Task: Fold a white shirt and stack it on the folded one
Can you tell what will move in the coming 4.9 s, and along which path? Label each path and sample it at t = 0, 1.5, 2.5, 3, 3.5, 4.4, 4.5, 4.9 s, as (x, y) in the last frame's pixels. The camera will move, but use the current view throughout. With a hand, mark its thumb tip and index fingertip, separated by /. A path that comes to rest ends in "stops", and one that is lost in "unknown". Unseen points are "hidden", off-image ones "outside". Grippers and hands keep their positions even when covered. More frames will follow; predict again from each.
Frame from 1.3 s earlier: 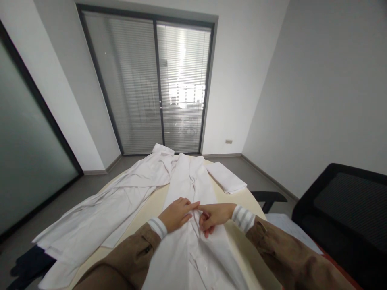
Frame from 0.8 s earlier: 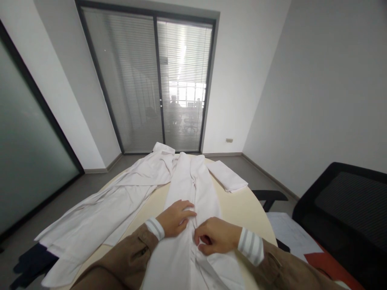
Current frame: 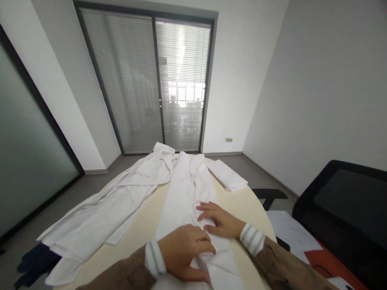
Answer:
left hand: (207, 280)/(212, 255) (183, 256)/(196, 235) outside/(193, 268) (207, 276)/(225, 252) outside/(193, 274) (203, 261)/(208, 250) stops
right hand: (206, 231)/(198, 221) (219, 209)/(214, 211) (218, 263)/(232, 253) (209, 219)/(212, 224) (206, 223)/(209, 224) (202, 201)/(197, 197) (200, 193)/(197, 187) (193, 179)/(195, 176)

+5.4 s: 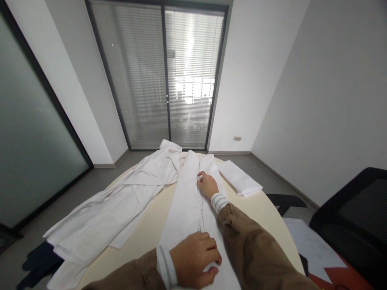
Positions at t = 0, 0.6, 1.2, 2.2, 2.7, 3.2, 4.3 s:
white shirt: (196, 209) (196, 211) (196, 214) (197, 222) (198, 216) (199, 215) (204, 221)
left hand: (216, 275)/(219, 266) outside/(210, 289) outside (186, 194)/(188, 186) (184, 185)/(185, 178) (185, 175)/(187, 168) (179, 183)/(178, 182)
right hand: (200, 182)/(199, 176) (197, 187)/(196, 183) (198, 196)/(198, 183) (204, 207)/(201, 195) unknown

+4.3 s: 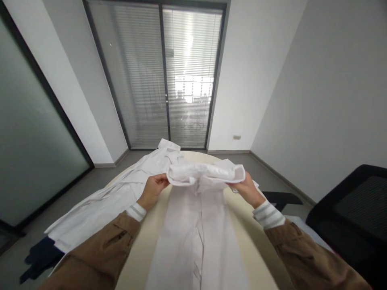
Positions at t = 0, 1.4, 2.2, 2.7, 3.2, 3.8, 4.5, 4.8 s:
white shirt: (197, 216) (201, 219) (200, 222) (199, 224) (200, 226) (200, 225) (199, 232) (199, 231)
left hand: (174, 180)/(173, 180) (175, 202)/(174, 196) (177, 218)/(180, 224) (179, 227)/(183, 223) (180, 240)/(176, 205) (180, 269)/(192, 240) (181, 281)/(183, 282) (170, 203)/(178, 200)
right hand: (224, 181)/(225, 177) (222, 219)/(212, 205) (224, 224)/(220, 206) (227, 251)/(216, 218) (231, 251)/(220, 232) (220, 274)/(207, 245) (223, 196)/(217, 183) (218, 193)/(212, 184)

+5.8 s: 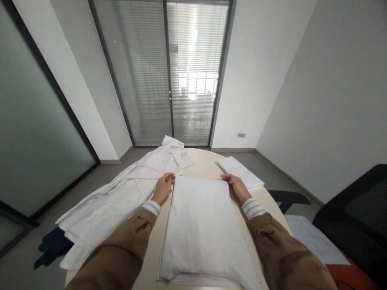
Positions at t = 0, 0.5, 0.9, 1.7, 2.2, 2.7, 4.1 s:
white shirt: (203, 226) (204, 228) (204, 229) (203, 230) (203, 230) (203, 229) (201, 204)
left hand: (174, 177)/(175, 175) (197, 208)/(202, 192) (214, 271)/(227, 239) (185, 196)/(182, 184) (183, 194)/(177, 179) (182, 191)/(179, 179) (179, 194)/(180, 177)
right hand: (226, 177)/(220, 177) (208, 199)/(204, 186) (211, 193)/(207, 184) (221, 184)/(220, 180) (224, 185)/(222, 182) (222, 184)/(221, 180) (220, 192)/(219, 173)

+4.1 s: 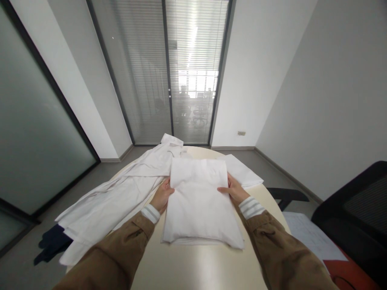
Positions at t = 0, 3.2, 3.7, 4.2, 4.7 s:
white shirt: (199, 201) (197, 195) (197, 193) stops
left hand: (177, 191)/(178, 175) (175, 181)/(174, 177) (184, 195)/(164, 171) (183, 200)/(196, 193) (189, 209)/(196, 192)
right hand: (218, 189)/(217, 170) (218, 194)/(213, 181) (217, 192)/(215, 174) (220, 177)/(218, 168) (200, 199)/(197, 183)

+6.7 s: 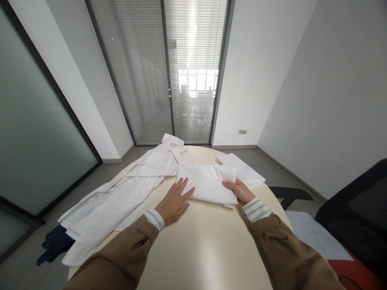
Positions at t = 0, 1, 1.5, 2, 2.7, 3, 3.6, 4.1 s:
white shirt: (207, 184) (233, 169) (244, 163) (242, 166) stops

